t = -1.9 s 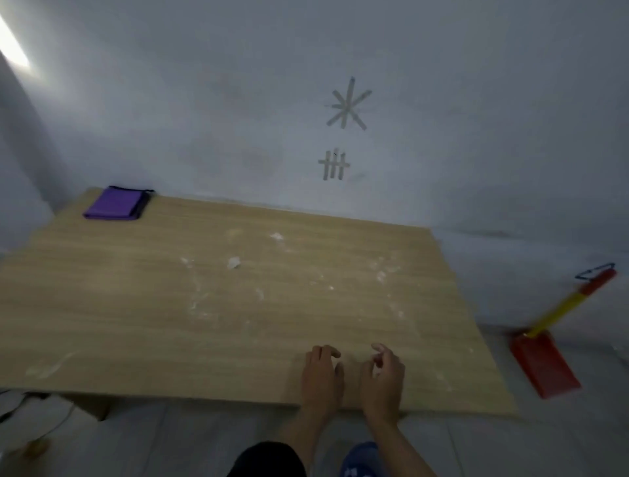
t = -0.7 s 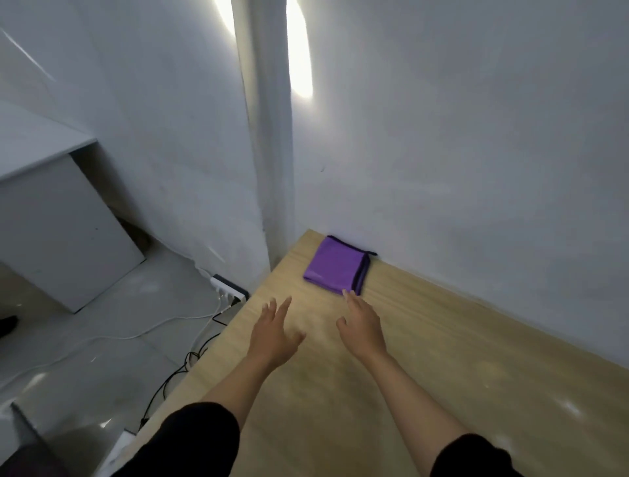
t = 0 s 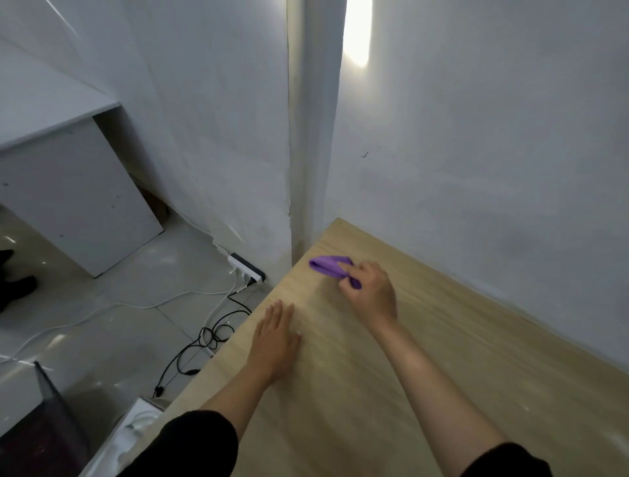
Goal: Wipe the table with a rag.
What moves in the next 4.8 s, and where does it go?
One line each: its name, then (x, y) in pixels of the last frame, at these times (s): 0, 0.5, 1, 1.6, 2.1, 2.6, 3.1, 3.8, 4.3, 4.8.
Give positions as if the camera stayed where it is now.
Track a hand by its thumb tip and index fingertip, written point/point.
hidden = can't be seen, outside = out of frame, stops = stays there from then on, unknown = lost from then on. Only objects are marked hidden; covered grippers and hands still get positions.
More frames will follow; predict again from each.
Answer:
purple rag with black trim: (336, 269) (261, 400) (289, 326) (323, 271) (343, 279) (358, 350) (282, 404) (284, 463) outside (299, 460)
left hand: (298, 328)/(291, 300) (225, 369)/(239, 349) (247, 327)/(249, 309) (292, 284)/(286, 268) (306, 291)/(298, 269) (253, 346)/(250, 328) (167, 390)/(195, 369) (173, 467)/(192, 421) outside/(242, 460) outside/(317, 431)
right hand: (346, 276)/(341, 267) (231, 436)/(245, 446) (258, 340)/(272, 310) (302, 272)/(313, 251) (324, 279)/(333, 260) (332, 347)/(350, 327) (248, 414)/(272, 375) outside/(267, 431) outside outside/(371, 464)

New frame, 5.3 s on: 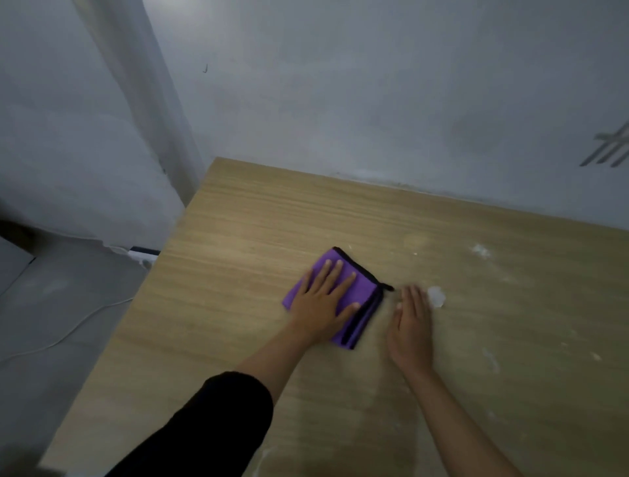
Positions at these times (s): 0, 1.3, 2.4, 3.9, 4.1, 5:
purple rag with black trim: (335, 296) (381, 214) (533, 274) (417, 373) (333, 412) (428, 415)
left hand: (361, 305)/(352, 269) (398, 211)/(383, 186) (380, 237)/(372, 227) (262, 369)/(268, 340) (267, 374)/(273, 346) (265, 359)/(273, 338)
right hand: (402, 304)/(407, 290) (440, 244)/(436, 234) (503, 266)/(511, 250) (397, 376)/(409, 387) (302, 437)/(310, 413) (387, 412)/(402, 390)

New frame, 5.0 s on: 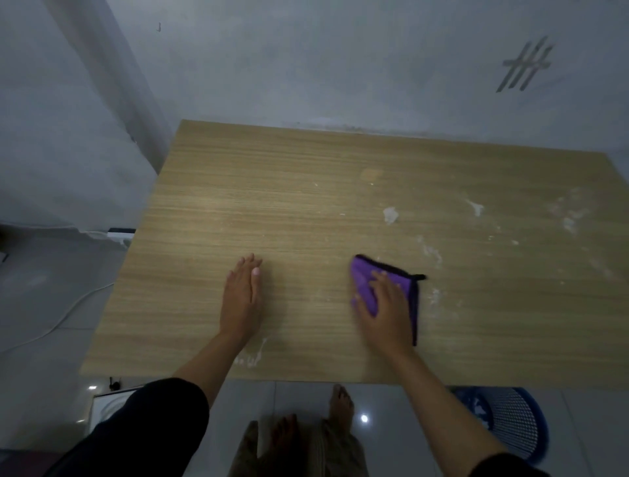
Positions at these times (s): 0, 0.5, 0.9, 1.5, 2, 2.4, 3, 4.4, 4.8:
purple rag with black trim: (387, 295) (338, 277) (418, 225) (452, 188) (386, 157) (470, 165) (381, 148) (496, 140) (551, 176)
left hand: (254, 270)/(258, 258) (294, 261)/(291, 246) (321, 248)/(313, 227) (359, 212)/(349, 191) (354, 193)/(344, 183) (404, 155)/(408, 140) (418, 156)/(392, 138) (500, 143)/(491, 138) (547, 173)/(554, 163)
right hand: (356, 297)/(367, 284) (314, 288)/(316, 263) (396, 224)/(405, 213) (431, 182)/(439, 174) (367, 165)/(368, 148) (449, 160)/(458, 151) (502, 193)/(498, 193) (564, 192)/(557, 181) (549, 190)/(552, 166)

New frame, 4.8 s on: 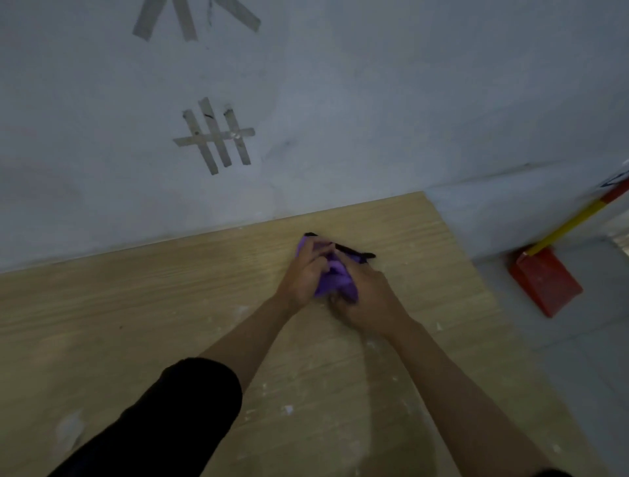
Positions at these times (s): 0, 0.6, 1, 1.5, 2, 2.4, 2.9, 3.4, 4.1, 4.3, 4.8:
purple rag with black trim: (333, 269) (422, 222) (368, 234) (258, 273) (202, 327) (257, 284) (242, 406) (124, 424) outside outside outside
left hand: (328, 267)/(334, 250) (249, 253)/(244, 242) (239, 252)/(240, 241) (181, 288)/(188, 274) (128, 353)/(144, 325) (133, 392)/(147, 356) (57, 461)/(86, 407) outside outside outside outside
right hand: (333, 294)/(335, 252) (399, 222)/(412, 219) (352, 248)/(352, 226) (258, 298)/(243, 275) (202, 346)/(190, 328) (256, 305)/(252, 278) (238, 443)/(227, 410) outside/(96, 444) outside outside outside

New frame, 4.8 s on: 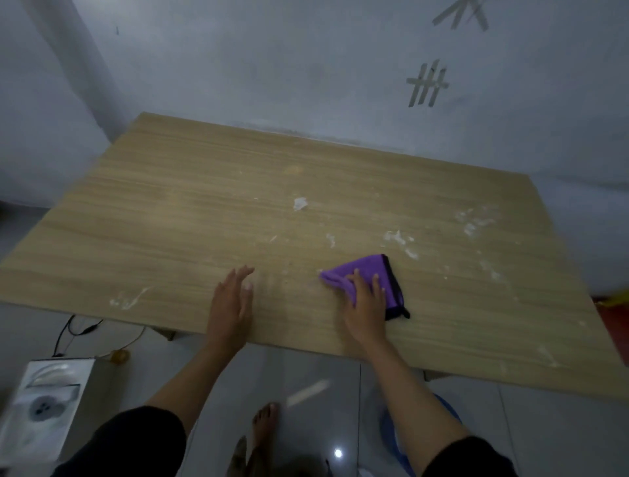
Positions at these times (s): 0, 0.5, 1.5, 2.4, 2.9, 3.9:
purple rag with black trim: (367, 284) (399, 310) (264, 181) (375, 214) (372, 202) (482, 230)
left hand: (248, 284)/(253, 270) (327, 287)/(334, 276) (258, 203)/(249, 196) (397, 221)/(380, 206) (390, 207)/(370, 200) (482, 240)/(483, 231)
right hand: (349, 293)/(349, 275) (390, 329)/(378, 312) (395, 275)/(397, 269) (421, 289)/(416, 276) (496, 331)/(497, 326) (516, 282)/(517, 279)

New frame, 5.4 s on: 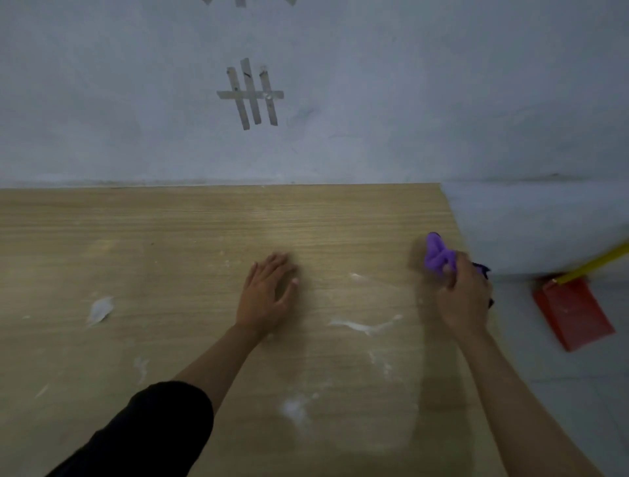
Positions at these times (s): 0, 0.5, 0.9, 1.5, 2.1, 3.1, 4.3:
purple rag with black trim: (452, 265) (404, 308) (316, 321) (245, 344) (121, 429) outside (168, 398)
left hand: (296, 280)/(295, 264) (276, 323)/(280, 302) (246, 344)/(251, 319) (176, 391)/(186, 354) outside/(58, 436) outside/(66, 466) (201, 412)/(187, 368)
right hand: (451, 275)/(446, 271) (409, 333)/(398, 315) (317, 332)/(316, 323) (249, 352)/(250, 331) (108, 469)/(93, 449) outside outside/(479, 471)

